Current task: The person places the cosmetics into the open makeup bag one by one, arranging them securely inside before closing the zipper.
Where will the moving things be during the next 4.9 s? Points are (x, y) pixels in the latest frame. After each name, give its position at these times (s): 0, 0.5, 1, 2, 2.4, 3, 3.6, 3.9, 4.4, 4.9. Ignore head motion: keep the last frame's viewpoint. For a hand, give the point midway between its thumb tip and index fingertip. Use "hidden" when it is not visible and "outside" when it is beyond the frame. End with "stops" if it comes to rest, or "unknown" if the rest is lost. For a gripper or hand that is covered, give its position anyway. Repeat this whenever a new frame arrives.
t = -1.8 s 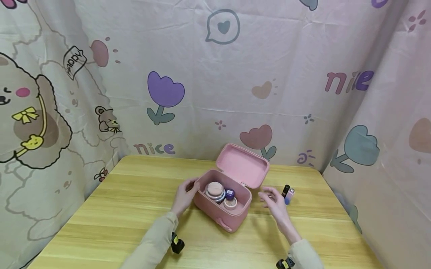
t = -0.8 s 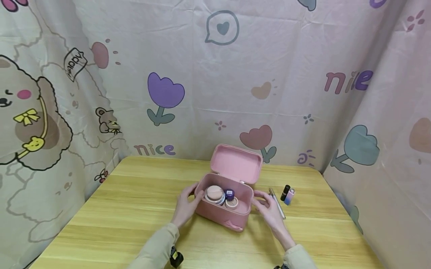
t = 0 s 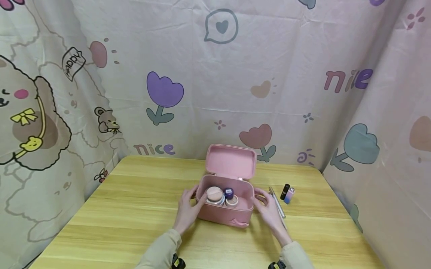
left hand: (198, 192) (199, 194) (200, 195) (192, 171) (195, 165) (196, 167) (190, 171) (188, 174) (188, 178) (187, 183)
right hand: (250, 195) (250, 191) (250, 190) (247, 195) (247, 195) (248, 194) (251, 192) (252, 190) (252, 186) (253, 184)

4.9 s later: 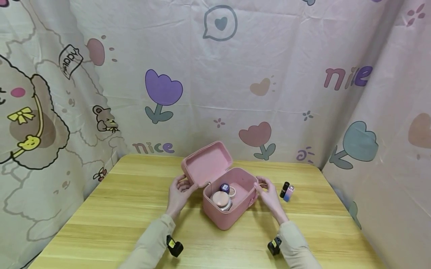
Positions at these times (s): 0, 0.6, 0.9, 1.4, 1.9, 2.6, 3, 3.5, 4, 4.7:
left hand: (187, 181) (186, 184) (186, 183) (179, 165) (181, 163) (180, 173) (181, 177) (178, 172) (179, 175) (179, 176)
right hand: (252, 182) (253, 183) (248, 190) (247, 191) (247, 188) (247, 188) (246, 190) (246, 189) (247, 187) (272, 194)

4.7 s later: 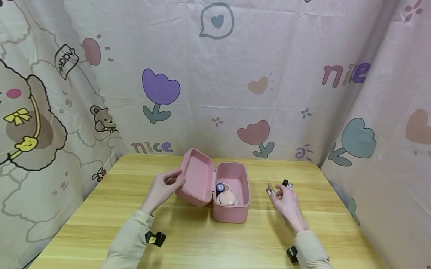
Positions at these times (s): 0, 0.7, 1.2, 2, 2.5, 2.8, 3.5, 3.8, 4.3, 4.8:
white makeup brush: (270, 194) (270, 195) (268, 192) (268, 201) (263, 192) (261, 186) (248, 177) (242, 175) (237, 178) (237, 178)
right hand: (271, 192) (271, 203) (271, 201) (263, 195) (258, 187) (257, 181) (242, 170) (235, 170) (230, 173) (230, 175)

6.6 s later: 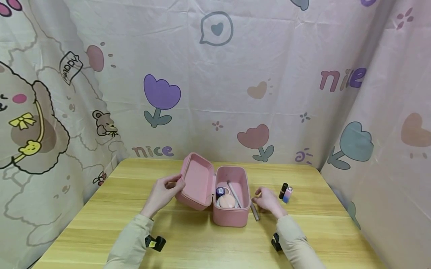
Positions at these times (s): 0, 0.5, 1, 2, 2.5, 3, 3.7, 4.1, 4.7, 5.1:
rose-gold cosmetic pencil: (253, 209) (254, 210) (253, 208) (254, 197) (254, 189) (255, 178) (248, 164) (240, 170) (237, 180) (238, 184)
right hand: (251, 199) (249, 201) (249, 202) (250, 193) (251, 185) (252, 174) (245, 159) (236, 166) (233, 176) (235, 180)

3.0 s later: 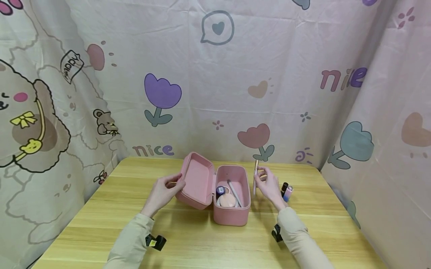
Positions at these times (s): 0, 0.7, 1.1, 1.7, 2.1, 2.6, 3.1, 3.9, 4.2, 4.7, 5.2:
rose-gold cosmetic pencil: (255, 178) (248, 163) (241, 169) (237, 179) (238, 183) (238, 184) (236, 193) stops
right hand: (253, 173) (245, 159) (236, 165) (233, 175) (236, 179) (235, 181) (236, 180) (236, 174) (244, 172) (268, 172) (283, 180)

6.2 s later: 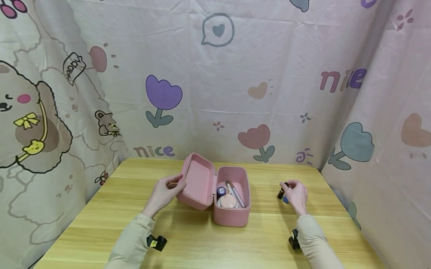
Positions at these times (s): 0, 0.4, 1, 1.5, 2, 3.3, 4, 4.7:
black lipstick tube: (282, 191) (279, 182) (267, 173) (260, 168) (249, 166) (239, 178) (240, 182) (238, 182)
right hand: (282, 184) (281, 177) (270, 167) (262, 163) (251, 160) (236, 172) (235, 176) (233, 175)

